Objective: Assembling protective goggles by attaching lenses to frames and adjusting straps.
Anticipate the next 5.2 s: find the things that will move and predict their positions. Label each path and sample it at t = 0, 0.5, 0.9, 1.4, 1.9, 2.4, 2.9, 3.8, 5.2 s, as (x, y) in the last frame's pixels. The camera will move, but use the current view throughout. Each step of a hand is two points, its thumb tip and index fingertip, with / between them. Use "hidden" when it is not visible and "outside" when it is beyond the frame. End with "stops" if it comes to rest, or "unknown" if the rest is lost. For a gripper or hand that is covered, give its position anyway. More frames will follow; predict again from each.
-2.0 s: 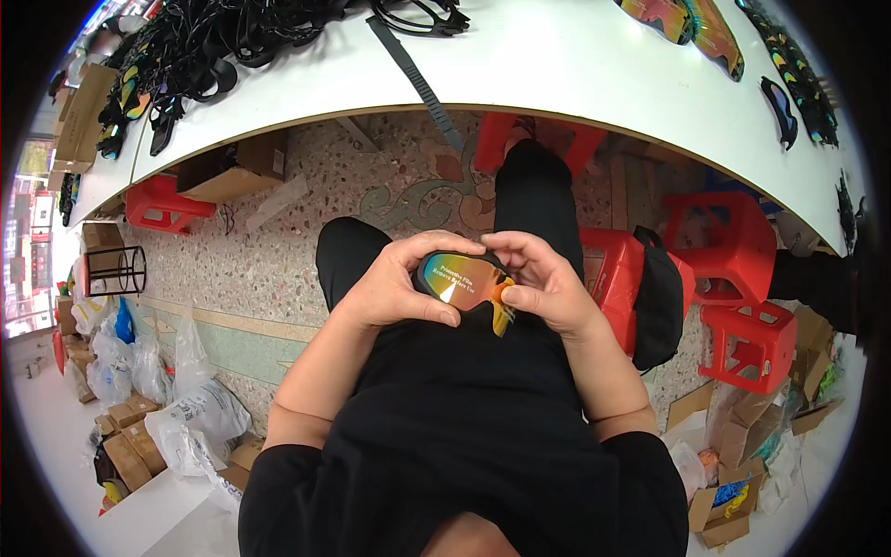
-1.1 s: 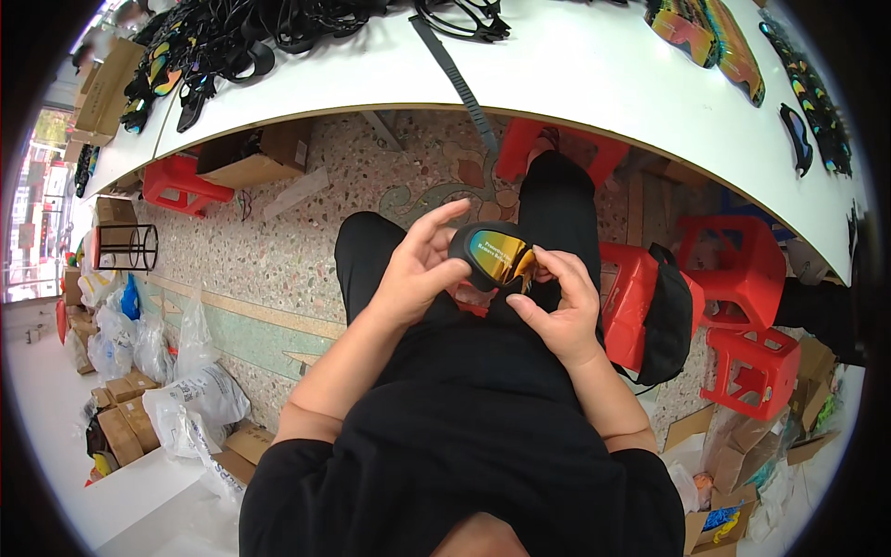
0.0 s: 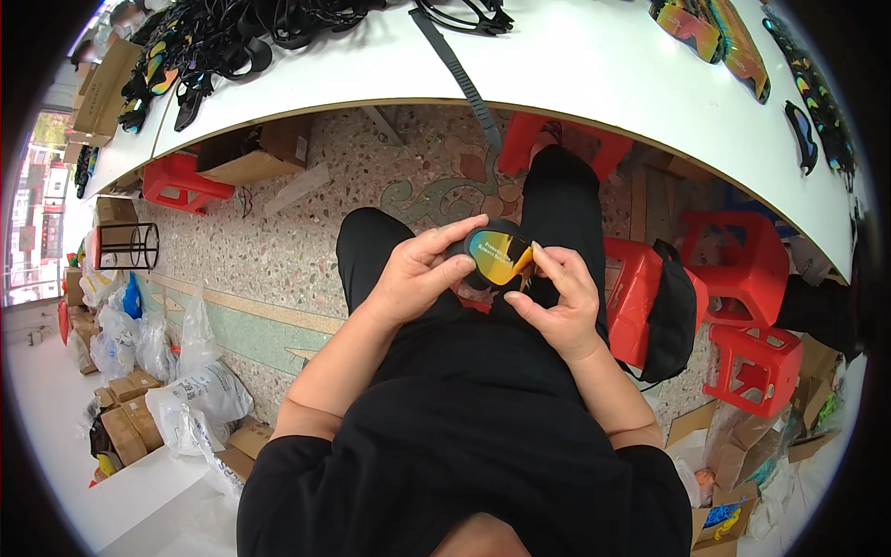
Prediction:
rainbow mirrored goggle lens with black padding: (501, 259) (488, 276) (489, 277) (493, 288) (481, 267) (487, 278) (485, 281) (477, 268) (483, 263)
left hand: (467, 264)/(476, 222) (474, 303)/(483, 237) (484, 321)/(493, 247) (480, 335)/(492, 251) (475, 308)/(480, 232) (469, 317)/(477, 244) unknown
right hand: (510, 296)/(533, 245) (503, 307)/(523, 257) (505, 319)/(524, 262) (529, 286)/(513, 252) (503, 321)/(527, 257) (501, 321)/(520, 268) (520, 279)/(508, 254) (494, 312)/(510, 261) (556, 266)/(522, 246)

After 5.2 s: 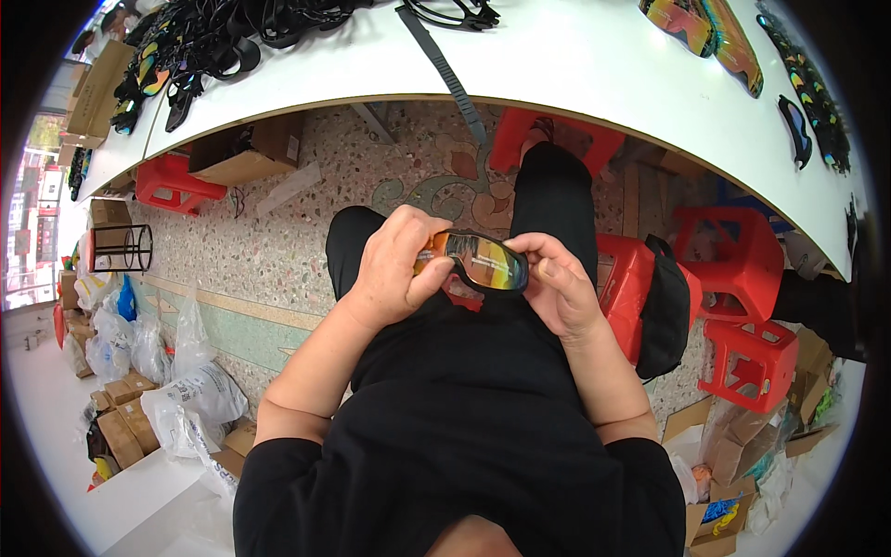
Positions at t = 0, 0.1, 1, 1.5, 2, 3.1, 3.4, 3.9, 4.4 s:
rainbow mirrored goggle lens with black padding: (471, 259) (470, 260) (485, 231) (493, 238) (511, 253) (515, 253) (500, 259) (503, 263) (496, 270)
left hand: (453, 264)/(444, 227) (448, 261)/(439, 228) (476, 248)/(449, 213) (496, 256)/(466, 218) (516, 290)/(482, 228) (522, 294)/(488, 232) (486, 269)/(472, 229) (498, 286)/(489, 240) (478, 228)/(483, 232)
right hand: (545, 262)/(510, 242) (550, 278)/(516, 257) (545, 280)/(529, 225) (548, 262)/(534, 247) (525, 276)/(524, 260) (516, 261)/(516, 249) (530, 305)/(556, 290) (506, 278)/(516, 243) (489, 291)/(513, 254)

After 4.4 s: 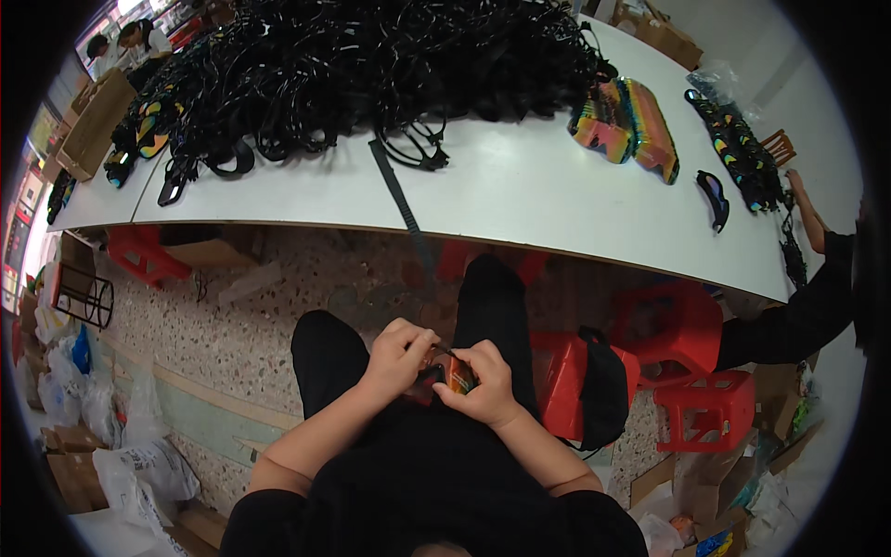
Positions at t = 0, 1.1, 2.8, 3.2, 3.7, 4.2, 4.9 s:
rainbow mirrored goggle lens with black padding: (443, 369) (426, 342) (417, 343) (415, 345) (395, 347) (411, 343) (455, 342)
thin black plastic goggle frame: hidden hidden (596, 58) (602, 95) (445, 332) (449, 337) (457, 341)
left hand: (428, 334)/(431, 338) (439, 351)/(443, 338) (434, 358)/(438, 353) (432, 358)/(436, 347) (403, 361)/(435, 330) (415, 354)/(435, 333) (472, 371)/(472, 342)
right hand: (438, 386)/(457, 355) (428, 376)/(453, 343) (595, 62)/(601, 54) (612, 120)/(619, 120) (479, 352)/(490, 357) (473, 357)/(468, 346) (485, 351)/(485, 335)

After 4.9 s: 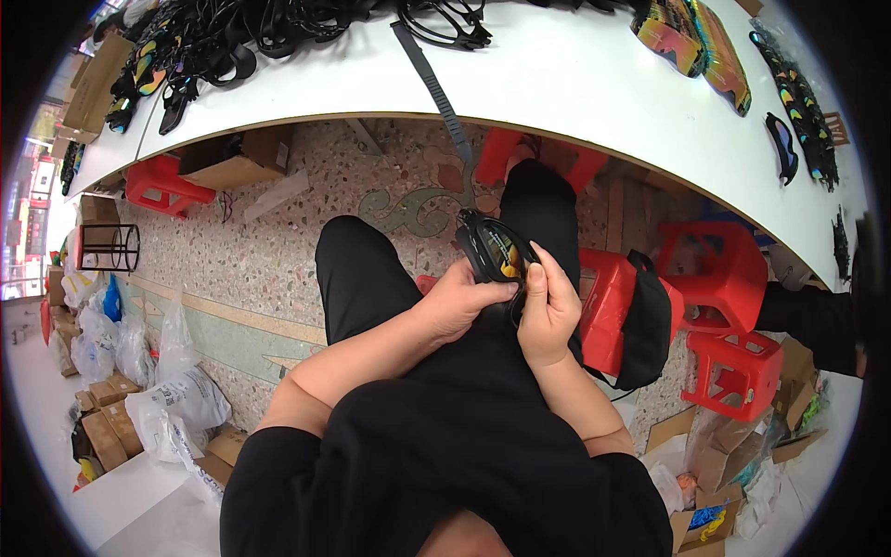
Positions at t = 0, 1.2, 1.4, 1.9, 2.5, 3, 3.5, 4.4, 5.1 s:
rainbow mirrored goggle lens with black padding: (496, 253) (514, 275) (528, 294) (530, 290) (534, 293) (532, 296) (533, 298) (538, 300) (541, 299)
thin black plastic goggle frame: (498, 252) (518, 271) (524, 286) (532, 285) (535, 289) (533, 291) (534, 294) (537, 296) (541, 299)
left hand: (513, 290)/(516, 255) (463, 272)/(468, 239) (493, 262)/(496, 233) (537, 284)/(530, 253) (536, 299)/(539, 263) (522, 289)/(521, 273) (518, 283)/(517, 277) (513, 315)/(501, 303) (526, 304)/(518, 288)
right hand: (530, 267)/(532, 247) (558, 262)/(557, 253) (553, 264)/(551, 253) (551, 295)/(563, 278) (551, 296)/(553, 269) (544, 294)/(548, 270) (551, 294)/(552, 272) (535, 316)/(561, 291) (556, 315)/(562, 272)

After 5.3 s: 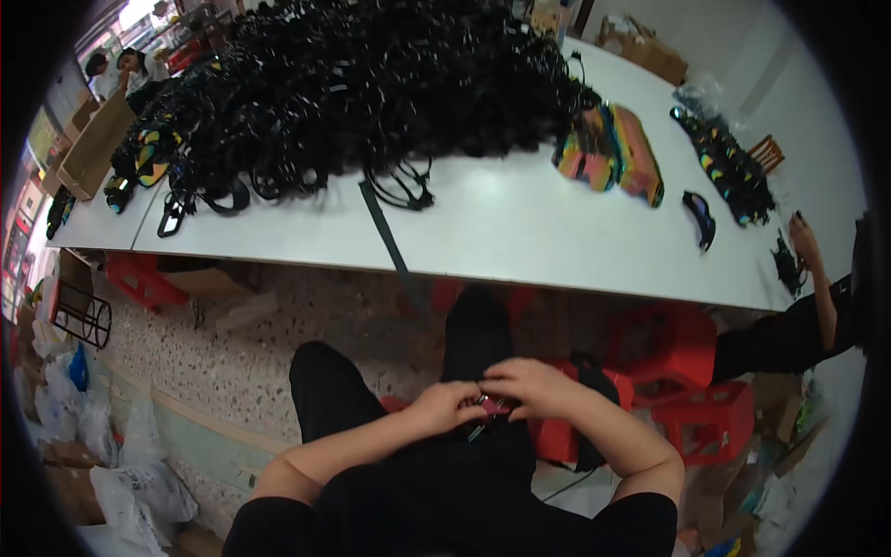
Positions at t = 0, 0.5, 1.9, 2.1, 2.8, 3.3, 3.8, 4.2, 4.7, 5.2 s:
rainbow mirrored goggle lens with black padding: (490, 408) (484, 388) (494, 413) (492, 412) (491, 412) (479, 407) (474, 407) (467, 400) (465, 416) (459, 413)
thin black plastic goggle frame: (490, 408) (484, 389) (497, 407) (495, 406) (490, 410) (480, 404) (474, 404) (467, 399) (464, 416) (461, 411)
left hand: (484, 414)/(475, 401) (464, 372)/(455, 364) (496, 393)/(493, 394) (496, 392)/(492, 392) (483, 391)/(474, 393) (462, 395)/(460, 394) (461, 404)/(453, 401) (450, 401)/(443, 392) (451, 424)/(471, 377) (448, 421)/(444, 392)
right hand: (511, 417)/(485, 387) (472, 421)/(510, 384) (503, 400)/(502, 394) (499, 398)/(499, 390) (484, 422)/(501, 397) (477, 417)/(493, 386) (467, 417)/(484, 388) (462, 404)/(474, 377) (458, 415)/(453, 393) (471, 433)/(477, 415)

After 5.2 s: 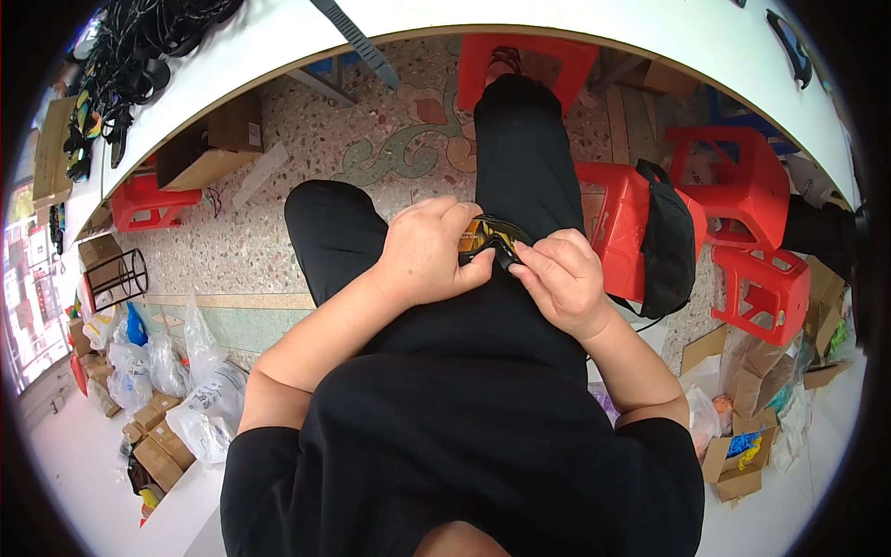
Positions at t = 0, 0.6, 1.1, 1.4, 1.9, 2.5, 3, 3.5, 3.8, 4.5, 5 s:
rainbow mirrored goggle lens with black padding: (496, 242) (505, 247) (495, 253) (494, 256) (493, 249) (499, 250) (489, 247) (476, 274) (475, 279) (493, 250) (496, 256)
thin black plastic goggle frame: (498, 240) (507, 247) (496, 251) (494, 256) (493, 249) (499, 247) (489, 246) (476, 276) (475, 280) (493, 250) (496, 258)
left hand: (482, 255)/(473, 214) (492, 270)/(486, 218) (480, 283)/(473, 257) (486, 279)/(479, 226) (491, 273)/(488, 235) (486, 259)/(487, 228) (484, 252)/(475, 209) (456, 315)/(462, 235) (461, 317)/(459, 248) (484, 263)/(477, 218) (486, 285)/(479, 222)
right hand: (513, 272)/(519, 248) (518, 270)/(524, 226) (502, 275)/(510, 232) (496, 277)/(510, 224) (499, 281)/(501, 218) (493, 277)/(497, 231) (490, 275)/(498, 227) (502, 307)/(498, 244) (502, 305)/(493, 246) (498, 258)/(515, 219) (503, 268)/(520, 217)

